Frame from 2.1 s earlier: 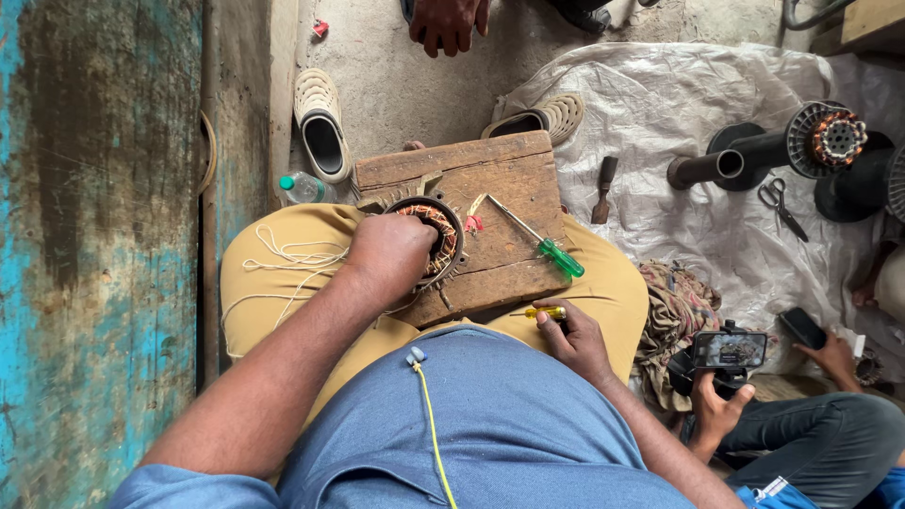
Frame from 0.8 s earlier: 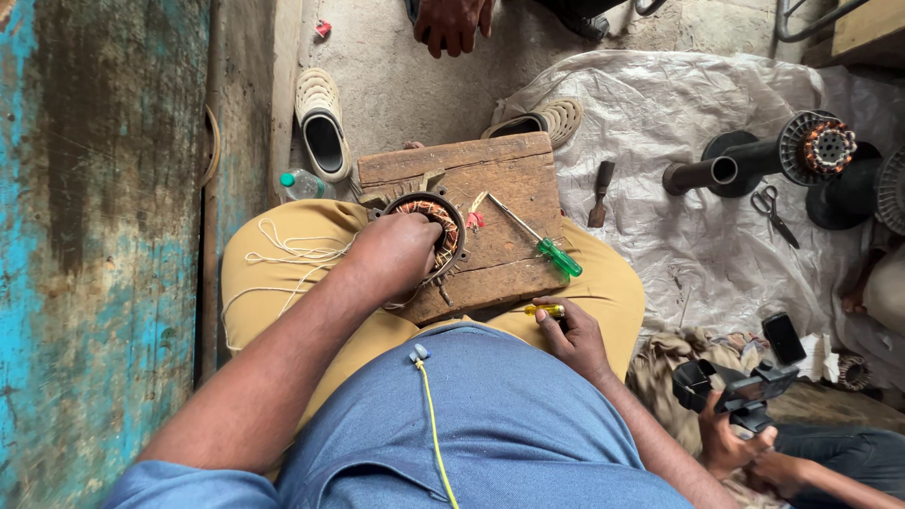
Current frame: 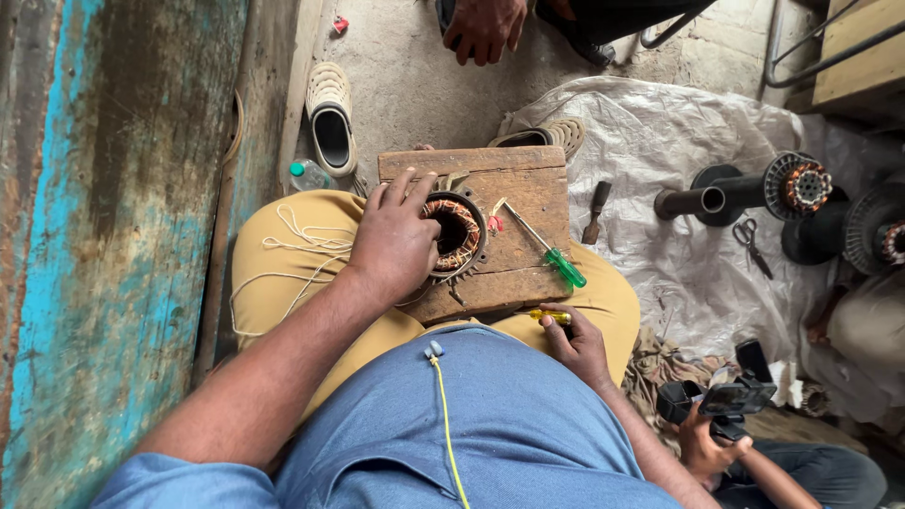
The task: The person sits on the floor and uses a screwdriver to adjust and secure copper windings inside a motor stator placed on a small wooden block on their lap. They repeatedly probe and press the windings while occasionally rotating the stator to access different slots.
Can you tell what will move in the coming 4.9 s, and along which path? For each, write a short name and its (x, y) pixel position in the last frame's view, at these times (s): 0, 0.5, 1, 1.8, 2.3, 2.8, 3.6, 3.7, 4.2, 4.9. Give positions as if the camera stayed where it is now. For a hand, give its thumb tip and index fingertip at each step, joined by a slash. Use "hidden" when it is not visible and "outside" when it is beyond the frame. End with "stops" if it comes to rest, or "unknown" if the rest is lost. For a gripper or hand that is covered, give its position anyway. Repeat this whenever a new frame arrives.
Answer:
motor stator with copper windings: (445, 236) (449, 236) (462, 234) (462, 236) (448, 242) (434, 234) (445, 232) (445, 232) (462, 214) (462, 214)
yellow-handled screwdriver: (553, 317) (570, 308) (502, 230) (494, 236) (477, 236) (471, 213) (549, 186) (562, 183) (617, 217) (647, 326)
white binding string: (300, 252) (300, 252) (300, 252) (300, 252) (300, 252) (300, 252) (300, 252) (300, 252) (297, 242) (343, 270)
thin copper wire needle: hidden hidden (474, 216) (455, 245) hidden hidden (519, 181) (529, 175) (577, 201) (566, 300)
left hand: (428, 252)/(419, 249) (436, 248)/(427, 247) (439, 252)/(432, 243) (443, 255)/(437, 248) (439, 232)/(422, 229) (422, 201)/(413, 204) (436, 209)/(421, 215) (437, 211)/(419, 217) (451, 269)/(437, 261) (517, 342)/(500, 341)
right hand: (545, 320)/(544, 306) (570, 308)/(562, 300) (491, 229)/(482, 214) (488, 247)/(469, 232) (478, 238)/(457, 225) (467, 222)/(453, 205) (526, 176)/(534, 176) (536, 168)/(547, 170) (587, 198)/(594, 196) (625, 310)/(630, 298)

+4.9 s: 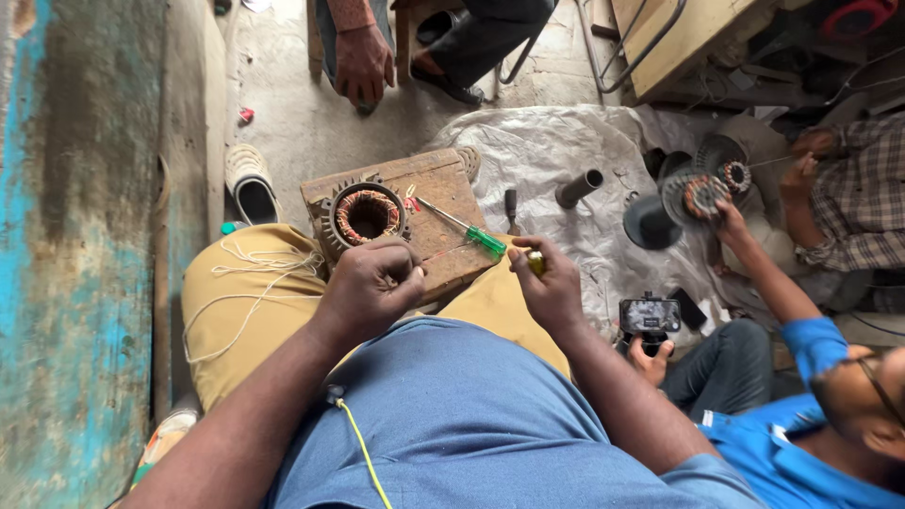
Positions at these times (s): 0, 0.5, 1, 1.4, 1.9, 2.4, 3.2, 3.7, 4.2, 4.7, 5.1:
motor stator with copper windings: (366, 219) (366, 219) (366, 219) (366, 219) (366, 219) (366, 219) (366, 219) (366, 219) (367, 225) (374, 232) (405, 255)
yellow-handled screwdriver: (534, 262) (496, 265) (483, 263) (498, 271) (495, 276) (478, 283) (478, 267) (489, 261) (533, 284) (494, 272) (493, 266)
white binding string: (262, 269) (254, 272) (214, 282) (222, 285) (221, 287) (214, 288) (244, 274) (258, 280) (232, 280) (232, 269) (241, 273)
left hand: (420, 274)/(408, 281) (460, 296)/(453, 290) (386, 258)/(395, 230) (378, 270)/(379, 263) (370, 248)/(365, 236) (356, 236)/(353, 226) (391, 255)/(390, 243) (388, 227)/(379, 213) (326, 174)/(337, 180) (333, 176)/(341, 191) (372, 204)/(358, 215)
right hand: (514, 253)/(516, 245) (470, 261)/(466, 260) (461, 269)/(464, 264) (474, 272)/(474, 261) (469, 280)/(472, 271) (455, 287)/(458, 276) (445, 272)/(447, 258) (461, 265)/(459, 252) (507, 280)/(508, 270) (470, 270)/(471, 257) (473, 261)/(471, 246)

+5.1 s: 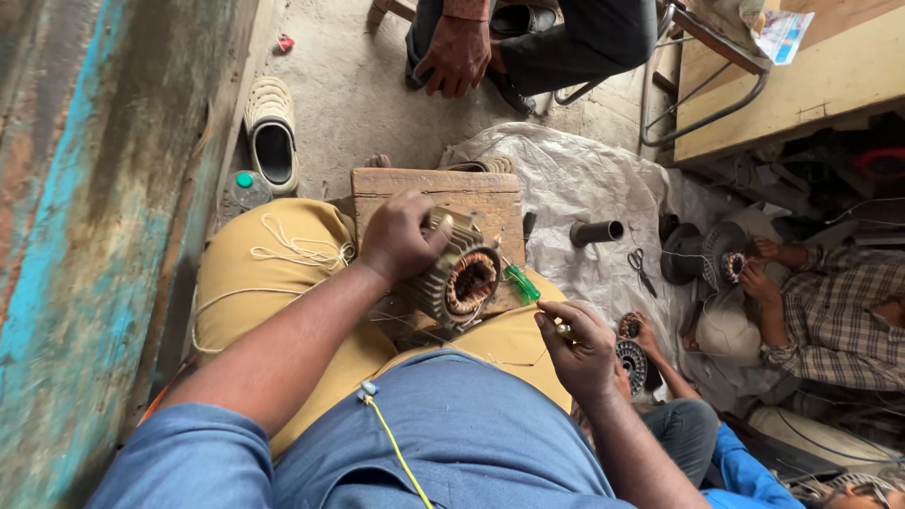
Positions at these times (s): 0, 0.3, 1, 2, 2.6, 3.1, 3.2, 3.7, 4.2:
motor stator with copper windings: (457, 276) (471, 280) (482, 281) (482, 281) (482, 282) (482, 285) stops
yellow-handled screwdriver: (563, 329) (550, 337) (534, 333) (523, 334) (523, 336) (523, 338) (523, 341) hidden hidden
white binding string: (290, 262) (294, 259) (302, 259) (300, 255) (298, 255) (295, 254) (294, 254) (308, 255) (300, 249)
thin copper wire needle: (523, 307) (518, 320) (504, 298) (496, 306) (497, 303) (500, 306) (500, 308) hidden hidden
left hand: (445, 221)/(424, 227) (469, 236)/(455, 226) (472, 231)/(461, 228) (470, 233)/(460, 230) (471, 233)/(461, 227) (471, 235)/(463, 229) (473, 238)/(464, 228) (478, 239)/(470, 228) (482, 237)/(472, 228)
right hand: (541, 316)/(544, 302) (530, 325)/(532, 312) (523, 324)/(522, 307) (518, 325)/(511, 305) (518, 328)/(510, 308) (519, 332)/(512, 311) (517, 333)/(510, 313) (505, 326)/(507, 297) (500, 315)/(506, 311)

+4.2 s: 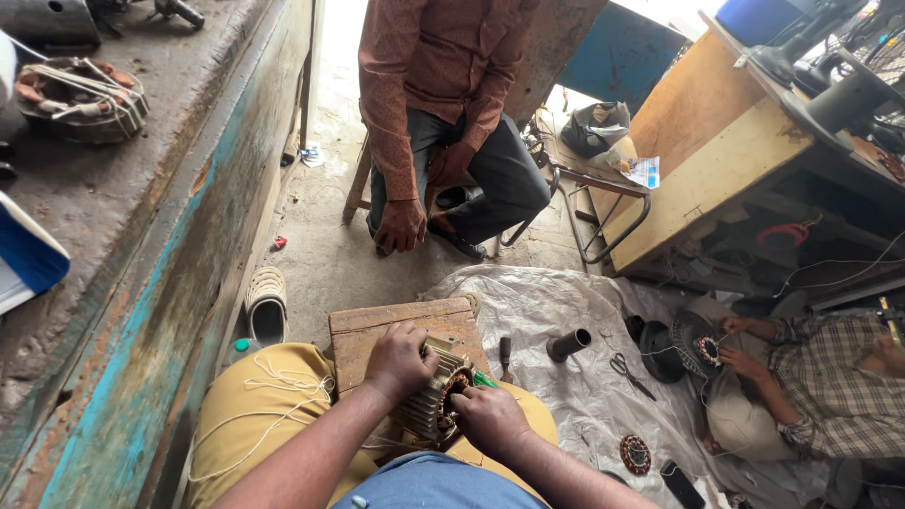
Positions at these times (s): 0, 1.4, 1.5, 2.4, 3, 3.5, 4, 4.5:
right hand: (461, 417)/(465, 412) (460, 409)/(452, 392) (459, 417)/(459, 408) (461, 417)/(453, 403) (464, 416)/(462, 408) stops

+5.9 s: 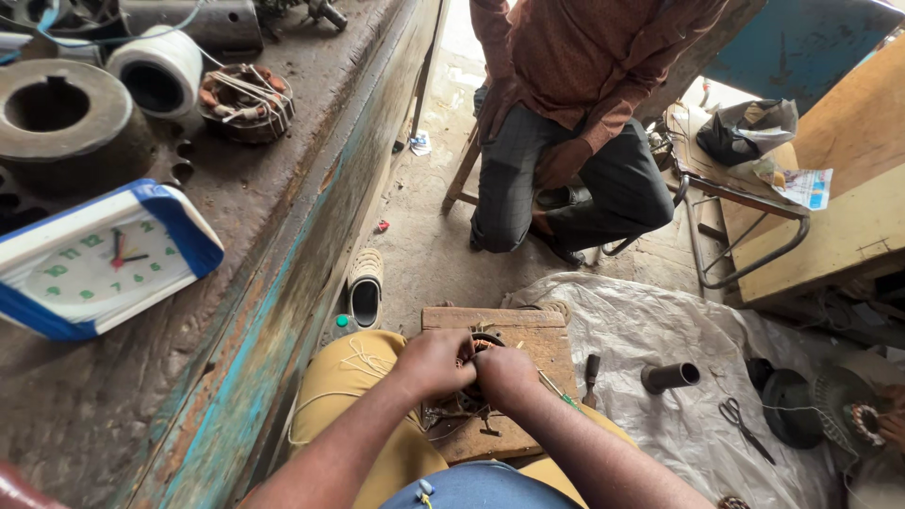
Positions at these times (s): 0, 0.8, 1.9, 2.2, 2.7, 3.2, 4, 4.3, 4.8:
yellow-handled screwdriver: hidden (479, 371) (579, 451) (588, 450) (589, 443) (589, 440) (591, 435) (583, 399) (552, 363)
left hand: (468, 367)/(463, 354) (468, 378)/(466, 355) (467, 378)/(465, 378) (467, 379)/(464, 381) (469, 378)/(472, 381) stops
right hand: (486, 383)/(490, 377) (483, 381)/(488, 373) (560, 444)/(549, 434) (573, 440)/(557, 435) (576, 432)/(560, 430) (579, 430)/(561, 428) (588, 419)/(572, 429) (573, 399)/(569, 390) (528, 361)/(535, 362)

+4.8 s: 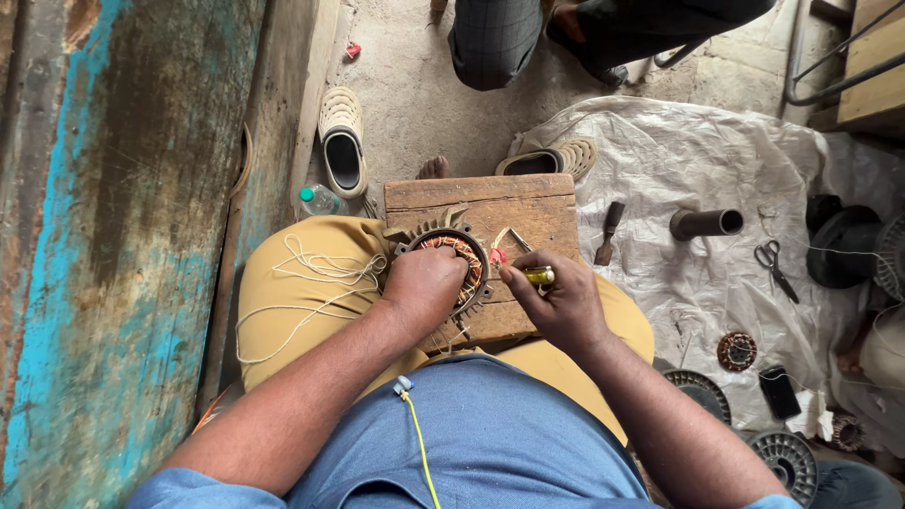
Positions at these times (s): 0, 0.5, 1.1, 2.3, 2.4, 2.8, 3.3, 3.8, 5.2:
yellow-handled screwdriver: (536, 276) (517, 273) (511, 271) (587, 303) (587, 317) (559, 336) (556, 342) stops
right hand: (504, 274)/(516, 273) (492, 278)/(498, 271) (483, 274)/(491, 268) (581, 295)/(576, 296) (580, 307)/(574, 311) (549, 331)/(546, 334) (543, 337)/(540, 338) stops

